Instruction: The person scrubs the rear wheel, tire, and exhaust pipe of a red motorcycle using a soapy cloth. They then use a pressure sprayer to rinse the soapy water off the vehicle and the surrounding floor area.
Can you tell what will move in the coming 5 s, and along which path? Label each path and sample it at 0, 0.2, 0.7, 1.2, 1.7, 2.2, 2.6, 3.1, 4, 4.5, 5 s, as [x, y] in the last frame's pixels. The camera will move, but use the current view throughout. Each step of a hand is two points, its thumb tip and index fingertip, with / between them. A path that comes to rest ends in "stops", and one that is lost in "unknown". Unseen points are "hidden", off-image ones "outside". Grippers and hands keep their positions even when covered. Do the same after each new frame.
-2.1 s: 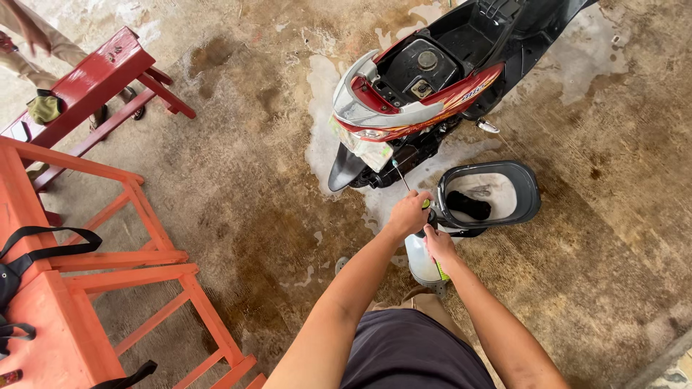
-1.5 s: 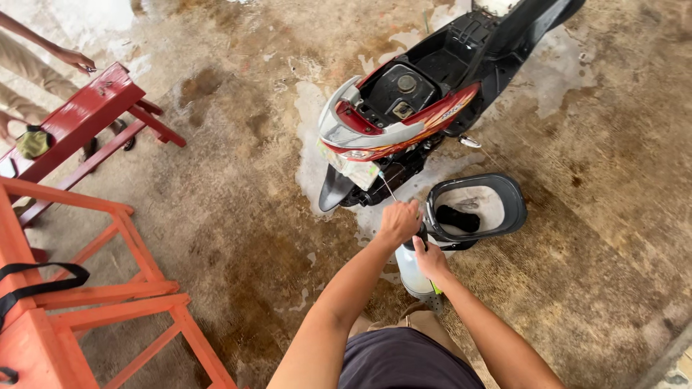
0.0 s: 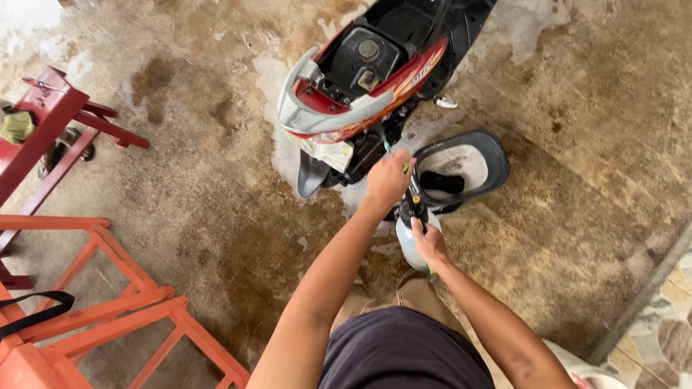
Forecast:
white pump pressure sprayer with black and green top: [414, 225] [414, 225] [418, 224] [416, 217] [420, 229] [420, 232] [419, 234] [426, 237] [438, 228] [429, 217] [427, 205]
left hand: [414, 160]/[403, 161] [421, 160]/[410, 161] [436, 168]/[424, 164] [420, 181]/[407, 176] [420, 199]/[415, 182] [410, 204]/[409, 199] [406, 205]/[406, 202] [409, 214]/[410, 197] [427, 206]/[424, 186] [415, 197]/[413, 184] [409, 196]/[407, 187]
right hand: [411, 220]/[411, 231] [412, 221]/[412, 234] [420, 220]/[420, 235] [411, 202]/[409, 222] [417, 213]/[418, 234] [408, 221]/[414, 240] [408, 224]/[415, 241] [417, 223]/[424, 242] [428, 215]/[435, 233] [417, 209]/[426, 225] [416, 207]/[428, 219]

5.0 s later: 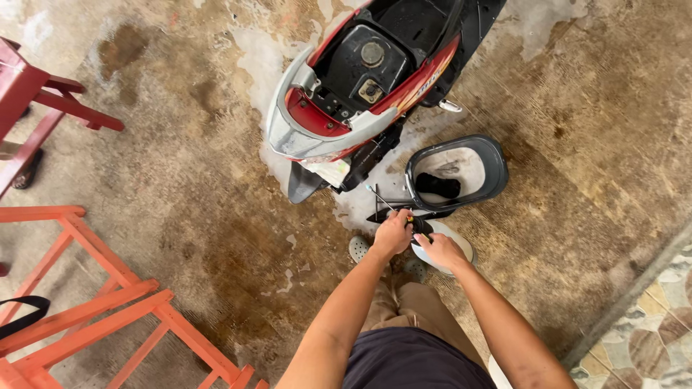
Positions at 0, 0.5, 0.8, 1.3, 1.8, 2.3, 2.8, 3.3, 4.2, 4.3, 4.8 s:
white pump pressure sprayer with black and green top: [429, 237] [430, 224] [447, 211] [473, 210] [475, 212] [466, 211] [461, 213] [475, 218] [496, 213] [497, 214] [502, 209]
left hand: [412, 227]/[410, 217] [410, 213]/[406, 206] [425, 196]/[416, 186] [457, 196]/[448, 177] [466, 197]/[452, 176] [448, 200]/[441, 197] [446, 203]/[435, 206] [461, 202]/[450, 204] [490, 197]/[481, 176] [492, 195]/[483, 174] [501, 192]/[493, 170]
right hand: [418, 238]/[428, 247] [417, 227]/[429, 235] [432, 208]/[443, 216] [458, 202]/[467, 212] [463, 198]/[469, 214] [453, 212]/[464, 219] [454, 216]/[462, 222] [466, 217]/[473, 227] [485, 201]/[490, 220] [487, 199]/[491, 218] [494, 195]/[492, 211]

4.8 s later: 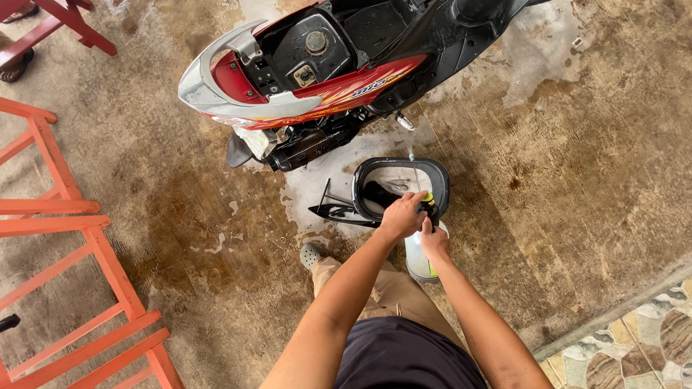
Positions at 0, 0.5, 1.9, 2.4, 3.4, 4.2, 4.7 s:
white pump pressure sprayer with black and green top: [426, 234] [414, 227] [384, 225] [384, 217] [429, 205] [479, 225] [459, 214]
left hand: [425, 215]/[426, 193] [410, 210]/[407, 192] [378, 207]/[366, 206] [393, 184]/[383, 187] [396, 216]/[386, 197] [421, 212]/[418, 208] [413, 214]/[411, 211]
right hand: [425, 219]/[422, 235] [410, 221]/[412, 236] [381, 226]/[388, 237] [383, 223]/[387, 225] [431, 220]/[430, 228] [469, 229]/[471, 232] [451, 219]/[452, 222]

